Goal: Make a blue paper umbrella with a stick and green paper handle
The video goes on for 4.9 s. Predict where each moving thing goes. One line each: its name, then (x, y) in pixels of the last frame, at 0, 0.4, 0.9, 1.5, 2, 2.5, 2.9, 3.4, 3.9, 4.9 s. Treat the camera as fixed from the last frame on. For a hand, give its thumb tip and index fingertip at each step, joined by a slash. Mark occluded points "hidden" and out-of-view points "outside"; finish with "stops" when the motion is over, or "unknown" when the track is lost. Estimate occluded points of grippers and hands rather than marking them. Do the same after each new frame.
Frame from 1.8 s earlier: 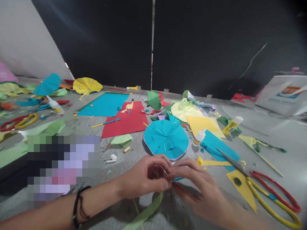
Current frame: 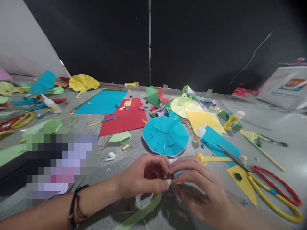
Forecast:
left hand: (174, 191)/(168, 183) (174, 191)/(167, 184) (175, 192)/(166, 184) (174, 193)/(167, 186) (175, 193)/(167, 186) stops

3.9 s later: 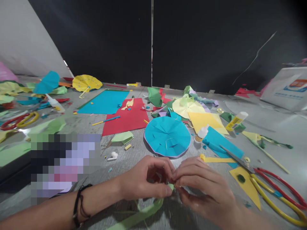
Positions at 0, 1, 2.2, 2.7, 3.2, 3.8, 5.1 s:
light green paper strip: (157, 204) (157, 203) (150, 199) (152, 200) (147, 202) (150, 199) (152, 200)
left hand: (178, 198)/(171, 188) (178, 196)/(171, 189) (173, 187)/(171, 181) (172, 189)/(174, 184) (174, 192)/(176, 185) (173, 188)/(174, 183) (177, 190)/(172, 186)
right hand: (180, 182)/(174, 187) (181, 182)/(177, 187) (174, 178)/(184, 178) (176, 174)/(185, 178) (179, 174)/(185, 179) (180, 177)/(184, 182) (177, 185)/(171, 185)

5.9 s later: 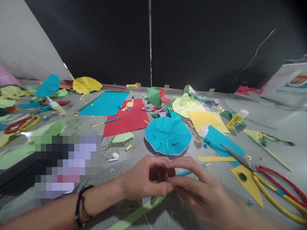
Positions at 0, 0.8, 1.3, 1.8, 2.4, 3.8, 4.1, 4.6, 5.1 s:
light green paper strip: (154, 202) (152, 207) (153, 207) (160, 210) (159, 208) (150, 206) (157, 208) (163, 213) (162, 212)
left hand: (177, 192)/(172, 182) (181, 205)/(174, 191) (179, 204)/(171, 189) (180, 201)/(170, 185) (180, 206)/(173, 187) (180, 202)/(169, 186) (180, 205)/(170, 187) (175, 203)/(177, 190) (175, 192)/(173, 182)
right hand: (180, 184)/(169, 183) (177, 187)/(177, 192) (180, 187)/(172, 192) (181, 186)/(170, 188) (180, 185)/(173, 188) (180, 187)/(170, 189) (181, 190)/(169, 191) (204, 125)/(213, 119) (199, 142)/(195, 133)

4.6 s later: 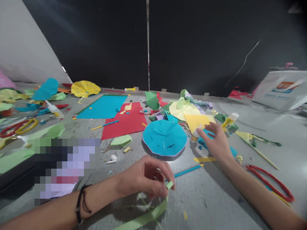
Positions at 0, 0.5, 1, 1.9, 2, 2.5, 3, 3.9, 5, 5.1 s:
light green paper strip: (160, 208) (158, 208) (156, 210) (150, 208) (150, 208) (150, 208) (149, 208) (147, 207) (158, 191) (158, 191)
small white glue bottle: (196, 134) (197, 137) (186, 187) (183, 191) (183, 192) (183, 193) (183, 192) (183, 192) (184, 193) (184, 197)
left hand: (171, 199)/(172, 187) (171, 188)/(169, 181) (170, 202)/(167, 188) (172, 217)/(167, 194) (172, 218)/(167, 194) (173, 218)/(168, 196) (172, 216)/(167, 195) (169, 208)/(166, 193) (171, 208)/(165, 197) (170, 207)/(165, 197)
right hand: (198, 127)/(207, 122) (194, 144)/(190, 135) (199, 194)/(178, 182) (191, 196)/(172, 185) (191, 196)/(171, 187) (190, 195)/(170, 187) (194, 194)/(172, 186) (193, 195)/(173, 183) (195, 196)/(174, 187) (194, 199)/(174, 191)

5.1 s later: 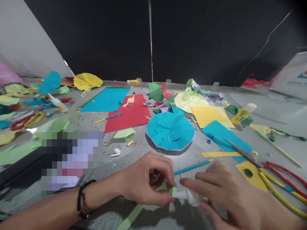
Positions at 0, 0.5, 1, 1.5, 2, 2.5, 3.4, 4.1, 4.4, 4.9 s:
light green paper strip: (164, 188) (165, 189) (165, 189) (168, 192) (170, 194) (136, 205) (148, 202) (148, 204) (173, 192) (176, 192)
small white glue bottle: (193, 197) (193, 199) (193, 195) (212, 132) (203, 133) stops
left hand: (176, 205)/(171, 194) (176, 207)/(172, 196) (177, 208)/(171, 195) (178, 213)/(172, 200) (178, 216)/(174, 200) (179, 208)/(169, 192) (183, 203)/(173, 186) (184, 206)/(175, 186) (181, 228)/(181, 185) (181, 226)/(176, 188)
right hand: (204, 198)/(181, 189) (204, 201)/(181, 190) (202, 196)/(181, 184) (203, 137)/(205, 121) (203, 139)/(215, 117) (185, 192)/(177, 189) (190, 189)/(181, 187) (187, 195)/(178, 187) (191, 191)/(180, 188) (190, 187)/(181, 187)

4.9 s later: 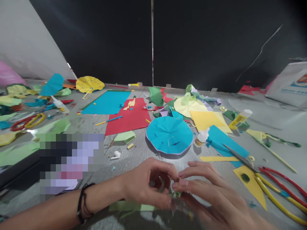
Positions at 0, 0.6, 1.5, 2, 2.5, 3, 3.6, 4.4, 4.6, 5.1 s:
light green paper strip: (175, 194) (176, 189) (152, 206) (175, 189) (174, 187) (175, 189) (174, 191) (175, 194) stops
left hand: (180, 229)/(175, 192) outside/(177, 194) (180, 202)/(171, 193) (180, 200)/(169, 190) (180, 202)/(174, 190) (180, 207)/(174, 188) (181, 210)/(174, 190) (182, 211)/(176, 191) (181, 208)/(175, 190) (179, 207)/(175, 191)
right hand: (188, 190)/(180, 189) (186, 183)/(183, 178) (185, 190)/(174, 183) (185, 192)/(174, 184) (186, 191)/(177, 187) (189, 191)/(180, 188) (189, 190)/(176, 189) (187, 194)/(175, 191) stops

